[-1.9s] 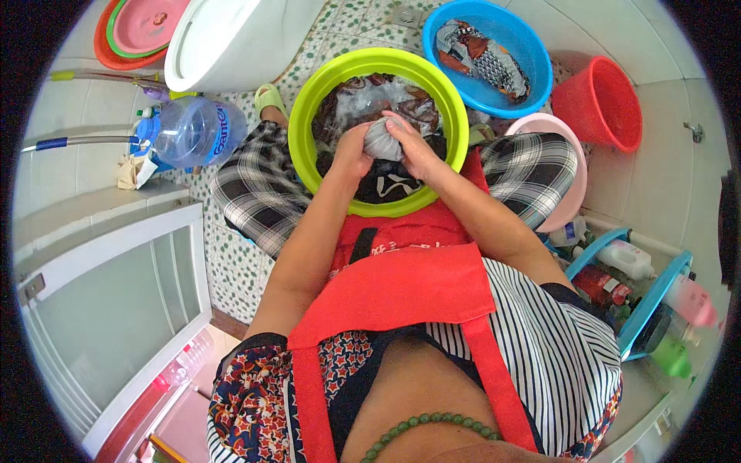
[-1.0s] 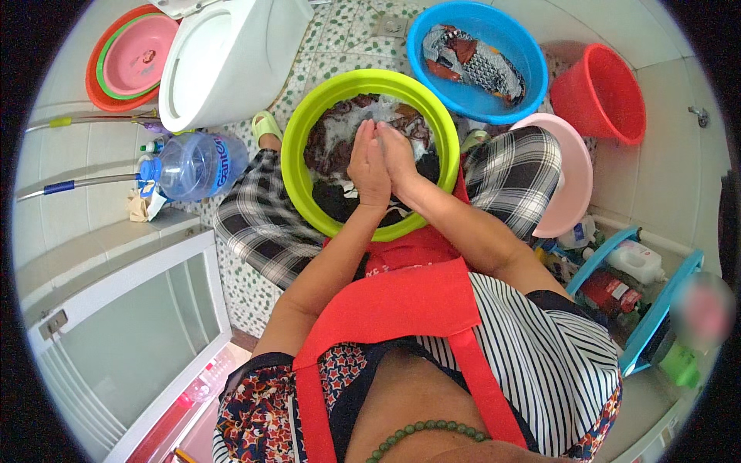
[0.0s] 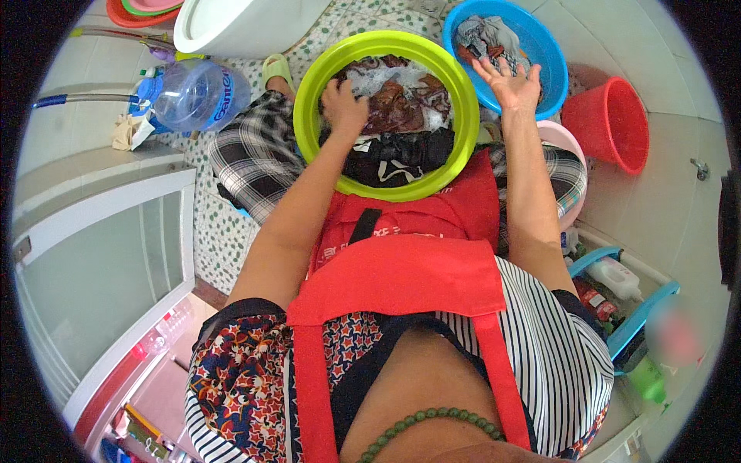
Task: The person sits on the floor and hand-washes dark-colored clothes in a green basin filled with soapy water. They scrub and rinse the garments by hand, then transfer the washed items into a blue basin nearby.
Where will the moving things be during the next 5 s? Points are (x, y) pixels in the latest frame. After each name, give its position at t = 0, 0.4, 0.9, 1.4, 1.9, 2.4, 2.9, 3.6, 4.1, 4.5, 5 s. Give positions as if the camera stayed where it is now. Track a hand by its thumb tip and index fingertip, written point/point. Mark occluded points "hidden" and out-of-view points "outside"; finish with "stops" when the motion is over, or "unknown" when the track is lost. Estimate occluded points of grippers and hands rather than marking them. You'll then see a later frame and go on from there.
dark brown garment: (391, 102) (377, 96) (380, 104) (401, 75) (386, 96) (390, 96) (396, 90) (394, 94) (409, 146) (388, 90) (387, 93)
left hand: (362, 98)/(347, 82) (374, 113)/(367, 100) (375, 118)/(375, 91) (351, 85)/(344, 69) (354, 91)/(357, 71) (381, 119)/(385, 109) (381, 89)/(378, 94) (382, 110)/(393, 93) (388, 113)/(382, 105) (364, 71)/(363, 66) (378, 126)/(383, 116)
right hand: (534, 66)/(515, 61) (415, 88)/(405, 91) (408, 116)/(395, 102) (462, 55)/(434, 26) (417, 96)/(418, 85) (402, 130)/(398, 116) (406, 93)/(412, 87) (404, 113)/(402, 90) (414, 115)/(418, 106) (398, 81)/(403, 78) (401, 134)/(400, 122)

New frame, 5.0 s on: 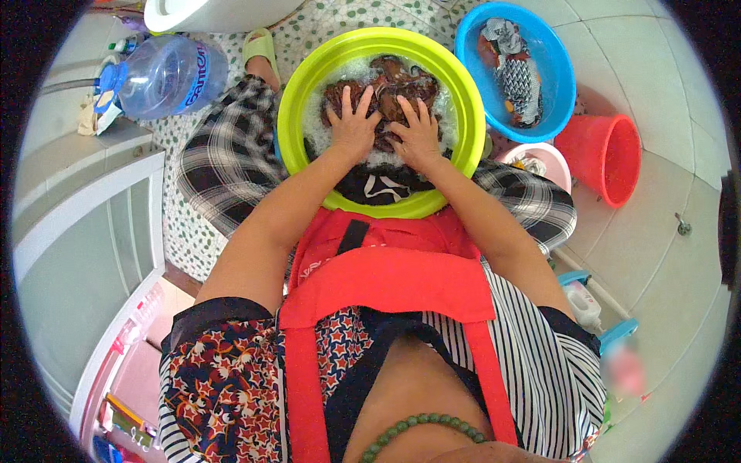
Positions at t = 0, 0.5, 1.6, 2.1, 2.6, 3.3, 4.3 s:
dark brown garment: (386, 98) (405, 109) (384, 116) (389, 124) (390, 128) (396, 133) (392, 97)
left hand: (368, 129)/(374, 118) (383, 116)/(375, 113) (370, 136)/(374, 123) (372, 127)/(370, 122) (372, 107)/(369, 95) (397, 106)/(409, 92) (358, 100)/(378, 95)
right hand: (392, 142)/(393, 129) (403, 122)/(405, 112) (398, 134)/(399, 123) (404, 138)/(402, 127) (407, 111)/(406, 101) (383, 115)/(398, 79) (354, 121)/(365, 110)

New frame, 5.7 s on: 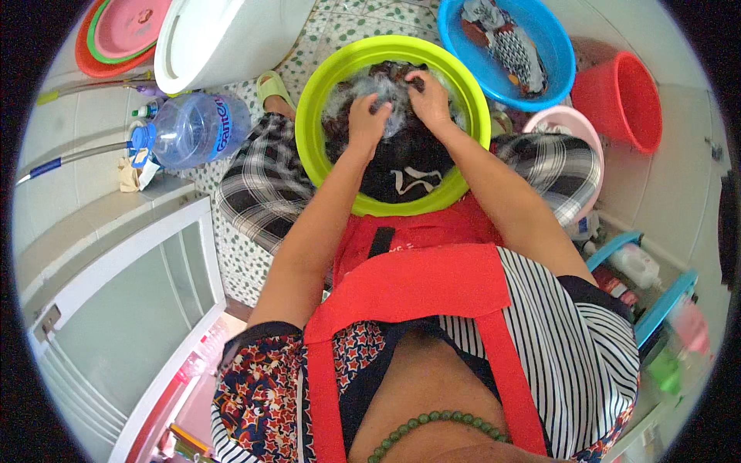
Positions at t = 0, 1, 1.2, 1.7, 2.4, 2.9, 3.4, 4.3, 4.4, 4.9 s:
dark brown garment: (394, 106) (383, 117) (377, 110) (394, 98) (390, 98) (384, 99) (378, 116) (376, 113) (376, 112) (387, 110)
left hand: (394, 106)/(384, 101) (356, 109)/(370, 107) (366, 115)/(337, 101) (380, 130)/(378, 109) (345, 101)/(371, 100) (359, 112)/(375, 107) (347, 97)/(367, 92) (358, 115)/(369, 116) (360, 116)/(370, 116) (371, 108)/(365, 123)
right hand: (408, 92)/(406, 82) (386, 96)/(396, 88) (404, 107)/(402, 85) (402, 127)/(396, 101) (348, 142)/(345, 127) (350, 154)/(354, 140) (386, 159)/(395, 130) (353, 174)/(353, 164) (356, 169)/(356, 160) (396, 116)/(402, 96)

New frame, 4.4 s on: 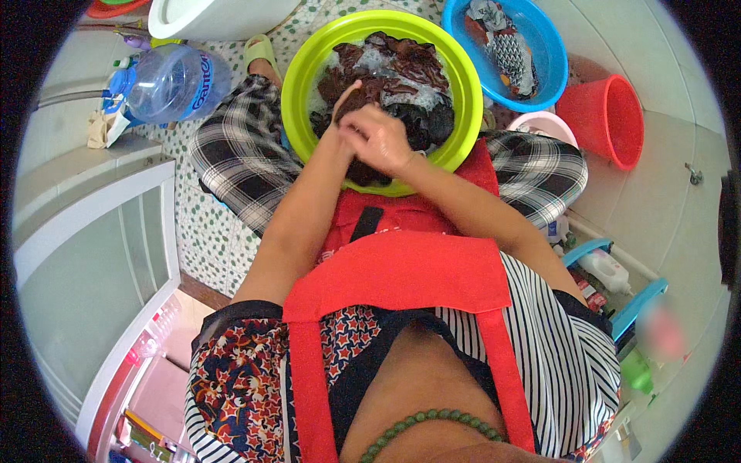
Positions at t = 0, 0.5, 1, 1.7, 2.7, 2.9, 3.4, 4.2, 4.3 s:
dark brown garment: (375, 81) (380, 86) (394, 80) (382, 90) (393, 83) (391, 76) (393, 66) (392, 76) (393, 91)
left hand: (356, 84)/(366, 86) (364, 81)/(353, 96) (363, 100)/(355, 103) (376, 77)/(388, 76) (358, 105)/(348, 100) (363, 97)/(352, 97) (371, 79)/(383, 79) (356, 74)/(379, 77) (356, 90)/(372, 89)
right hand: (345, 133)/(346, 125) (390, 92)/(399, 75) (398, 96)/(406, 92) (385, 74)/(390, 76) (391, 96)/(396, 83) (395, 91)/(400, 84) (371, 104)/(375, 101) (357, 132)/(355, 123) (344, 143)/(349, 137)

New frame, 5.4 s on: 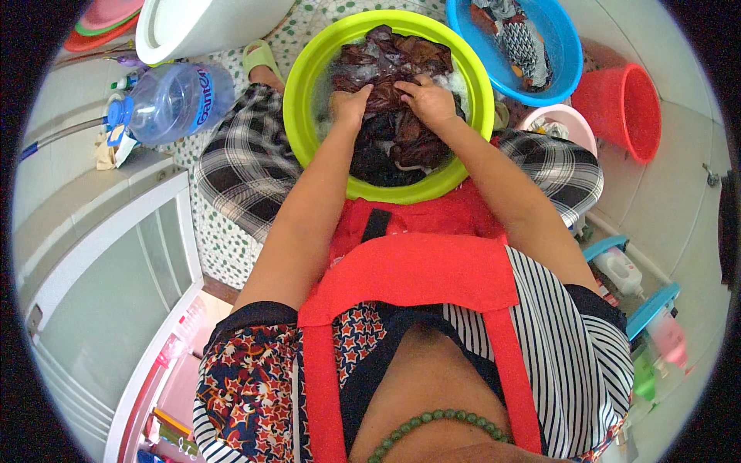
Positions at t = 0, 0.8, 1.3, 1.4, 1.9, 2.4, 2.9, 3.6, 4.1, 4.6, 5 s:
dark brown garment: (391, 90) (392, 76) (397, 76) (391, 86) (393, 93) (407, 97) (386, 92) (398, 72) (395, 95) (388, 109) (393, 96)
left hand: (369, 95)/(351, 94) (359, 74)/(371, 75) (366, 85)/(383, 84) (361, 86)/(376, 86) (371, 86)/(351, 99) (367, 108)/(358, 101) (365, 75)/(385, 77) (373, 75)/(403, 77) (379, 91)/(395, 87) (345, 92)/(366, 80) (358, 77)/(350, 78)
right hand: (400, 96)/(392, 83) (354, 126)/(351, 117) (354, 123)/(359, 115) (348, 132)/(354, 123) (406, 96)/(405, 80) (413, 93)/(411, 90) (354, 144)/(352, 133) (395, 105)/(391, 93) (392, 84)/(396, 85) (398, 98)/(397, 91) (420, 84)/(424, 66)

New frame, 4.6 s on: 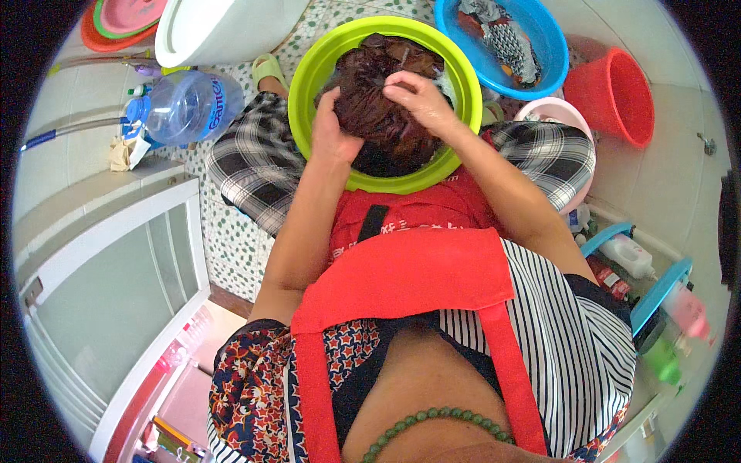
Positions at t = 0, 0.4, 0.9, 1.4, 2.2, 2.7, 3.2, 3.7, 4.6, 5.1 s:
dark brown garment: (380, 102) (387, 94) (390, 98) (385, 97) (380, 78) (390, 100) (392, 100) (380, 69) (390, 88) (392, 90)
left hand: (339, 88)/(359, 77) (354, 79)/(347, 82) (376, 101)/(365, 115) (370, 81)/(375, 88) (361, 89)/(376, 84) (374, 97)/(359, 109) (375, 91)/(371, 98) (367, 84)/(381, 75) (367, 82)/(381, 82) (353, 93)/(371, 91)
right hand: (388, 91)/(388, 86) (410, 80)/(412, 65) (410, 106)/(403, 90) (395, 95)/(397, 88) (355, 110)/(364, 105) (409, 98)/(407, 85) (410, 94)/(410, 86) (359, 115)/(364, 109) (364, 139)/(359, 132) (345, 129)/(353, 124)

